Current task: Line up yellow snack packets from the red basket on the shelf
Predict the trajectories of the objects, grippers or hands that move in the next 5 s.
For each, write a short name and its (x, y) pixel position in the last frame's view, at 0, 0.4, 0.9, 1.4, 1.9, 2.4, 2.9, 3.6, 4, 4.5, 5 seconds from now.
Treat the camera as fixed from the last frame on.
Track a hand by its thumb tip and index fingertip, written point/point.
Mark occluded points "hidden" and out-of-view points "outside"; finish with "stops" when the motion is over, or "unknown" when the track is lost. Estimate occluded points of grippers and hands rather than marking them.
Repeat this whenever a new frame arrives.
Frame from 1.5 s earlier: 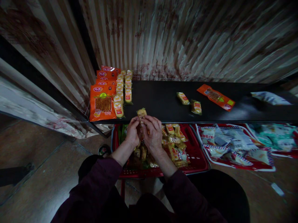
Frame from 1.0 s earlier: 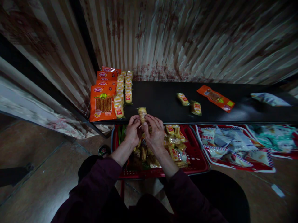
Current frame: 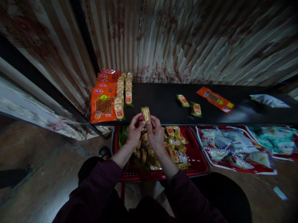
yellow snack packet with red label: (146, 115) (145, 115) (143, 112) (139, 108) (137, 103) (134, 101) (132, 101) stops
left hand: (146, 122)/(142, 115) (145, 122)/(141, 115) (142, 121)/(139, 112) (136, 118)/(136, 109) (135, 114)/(136, 107) (134, 114)/(133, 103) (132, 116)/(131, 104) (133, 109)/(131, 104) stops
right hand: (149, 122)/(149, 116) (149, 120)/(151, 116) (146, 117)/(146, 114) (141, 113)/(142, 109) (139, 108)/(140, 104) (136, 106)/(136, 102) (134, 106)/(134, 102) stops

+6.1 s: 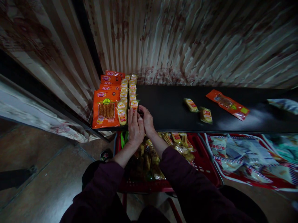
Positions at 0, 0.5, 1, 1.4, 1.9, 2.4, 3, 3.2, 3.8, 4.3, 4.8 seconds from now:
left hand: (140, 118)/(137, 109) (145, 128)/(148, 122) (148, 146)/(153, 144) (153, 152)/(154, 150) (153, 153)/(154, 151) (152, 156)/(149, 149) (150, 154)/(148, 145) (150, 153)/(149, 143) (151, 153)/(152, 147) (146, 142)/(143, 141) (145, 141)/(144, 139)
right hand: (138, 113)/(138, 106) (145, 122)/(140, 114) (149, 145)/(144, 136) (158, 152)/(153, 145) (157, 152)/(154, 146) (155, 155)/(152, 147) (155, 151)/(152, 144) (156, 150)/(153, 142) (158, 145)/(156, 140) (156, 150)/(153, 146) (154, 153)/(151, 146)

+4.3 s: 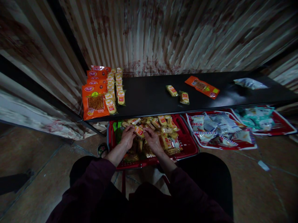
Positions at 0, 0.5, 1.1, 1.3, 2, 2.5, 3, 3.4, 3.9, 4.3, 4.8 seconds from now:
yellow snack packet with red label: (139, 131) (138, 133) (140, 130) (140, 131) (142, 129) (142, 128) (142, 127) (140, 123) (139, 123) (139, 122) (137, 121)
left hand: (135, 126)/(133, 126) (134, 126)/(134, 124) (137, 130)/(135, 124) (138, 131)/(134, 125) (140, 131)/(139, 129) (140, 132)/(140, 129) (140, 128)/(140, 129) (143, 127)/(141, 127) (139, 127)/(138, 126) stops
right hand: (144, 131)/(142, 129) (143, 134)/(140, 129) (144, 133)/(143, 129) (144, 132)/(143, 128) (144, 134)/(144, 126) (145, 136)/(144, 127) (146, 134)/(145, 125) (146, 133)/(144, 124) (145, 132)/(143, 123) (144, 132)/(143, 122) (140, 133)/(136, 125)

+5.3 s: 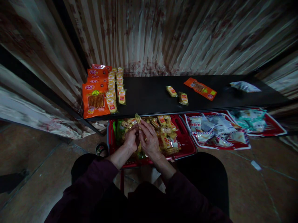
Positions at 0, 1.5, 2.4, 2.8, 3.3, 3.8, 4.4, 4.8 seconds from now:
yellow snack packet with red label: (138, 120) (140, 122) (141, 122) (143, 121) (141, 119) (136, 113) (129, 102) (127, 99)
left hand: (139, 128)/(138, 126) (141, 125)/(137, 125) (139, 125)/(137, 124) (139, 127)/(140, 122) (137, 125)/(138, 118) (133, 123)/(134, 114) (126, 113)/(128, 105) (125, 111)/(126, 102)
right hand: (142, 132)/(138, 124) (147, 131)/(143, 122) (140, 132)/(143, 121) (144, 129)/(144, 120) (145, 125)/(145, 118) (141, 120)/(140, 114) (132, 109)/(132, 105) (130, 106)/(129, 101)

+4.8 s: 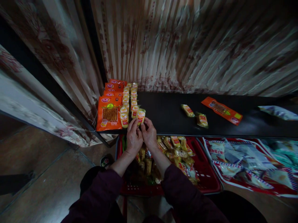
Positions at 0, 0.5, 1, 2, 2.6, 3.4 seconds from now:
yellow snack packet with red label: (141, 116) (137, 115) (136, 115) (135, 115) (135, 115) (134, 117)
left hand: (137, 129)/(139, 119) (136, 130)/(138, 118) (137, 131)/(137, 118) (138, 131)/(136, 117) (138, 131)/(136, 118) (142, 139)/(146, 127)
right hand: (142, 124)/(142, 118) (140, 122)/(139, 117) (138, 120)/(139, 115) (137, 118)/(137, 112) (137, 118)/(136, 113) (147, 127)/(145, 122)

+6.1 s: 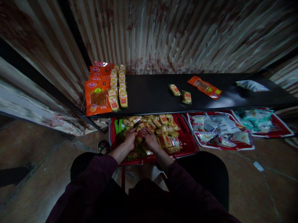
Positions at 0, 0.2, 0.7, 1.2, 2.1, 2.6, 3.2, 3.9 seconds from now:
yellow snack packet with red label: (140, 134) (140, 133) (139, 130) (140, 126) stops
left hand: (138, 134)/(137, 129) (137, 134)/(136, 128) (139, 131)/(137, 123) (139, 126)/(137, 119) (138, 126)/(136, 123) (138, 126)/(136, 124) (139, 124)/(138, 125) (141, 125)/(138, 125)

